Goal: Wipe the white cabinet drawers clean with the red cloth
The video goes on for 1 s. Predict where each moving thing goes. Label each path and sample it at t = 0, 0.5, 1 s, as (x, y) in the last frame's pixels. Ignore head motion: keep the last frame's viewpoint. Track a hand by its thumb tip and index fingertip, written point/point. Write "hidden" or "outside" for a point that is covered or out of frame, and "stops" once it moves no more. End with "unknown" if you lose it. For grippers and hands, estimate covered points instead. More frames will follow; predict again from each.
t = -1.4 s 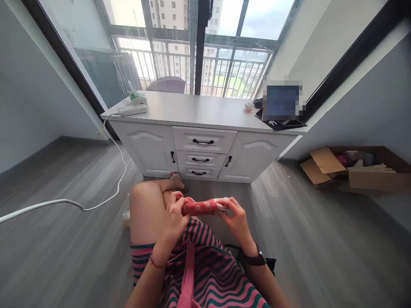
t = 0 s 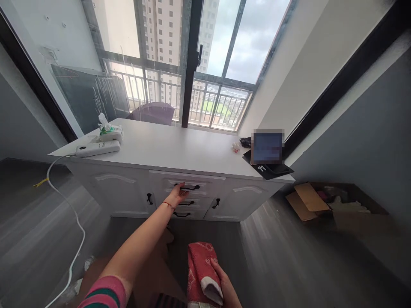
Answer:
red cloth: (203, 272) (212, 254) (215, 175)
white drawer with black handle: (186, 186) (187, 193) (186, 212)
left hand: (184, 184)/(183, 184) (185, 194)/(181, 196) (182, 215)/(180, 218)
right hand: (209, 258)/(206, 267) (215, 250)/(210, 250) (218, 180)/(217, 175)

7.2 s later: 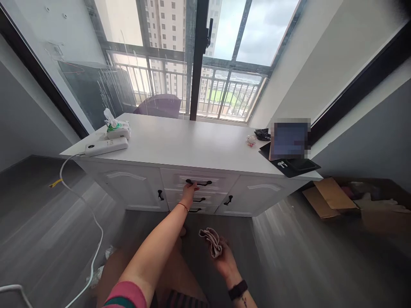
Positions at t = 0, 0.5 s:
red cloth: (211, 241) (201, 288)
left hand: (199, 180)/(194, 185) (197, 267)/(202, 265)
right hand: (214, 239)/(213, 230) (203, 291)/(198, 277)

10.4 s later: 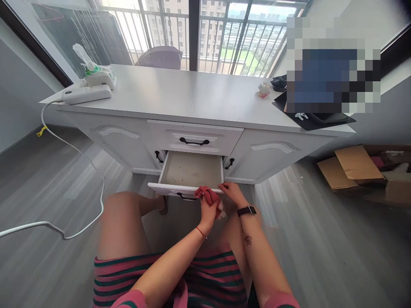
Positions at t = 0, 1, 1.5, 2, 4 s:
red cloth: (209, 198) (176, 182) (182, 170) (172, 163) (133, 156)
white drawer with black handle: (195, 139) (195, 139) (195, 139) (195, 139) (186, 180)
white drawer with black handle: (189, 192) (194, 171) (198, 160) (187, 153) hidden
left hand: (217, 200)/(211, 194) (170, 185)/(172, 180) (180, 165)/(182, 164) (174, 159)/(170, 158) (123, 151)/(132, 142)
right hand: (219, 185)/(219, 190) (213, 170)/(217, 174) (210, 158)/(211, 158) (193, 146)/(193, 148) (213, 173)/(212, 171)

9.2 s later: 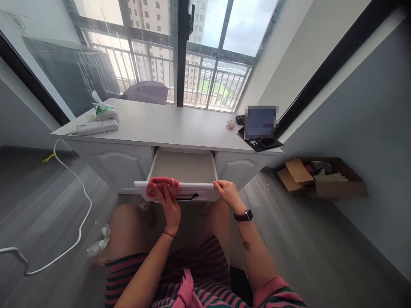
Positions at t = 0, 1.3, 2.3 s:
red cloth: (163, 187) hidden (183, 190)

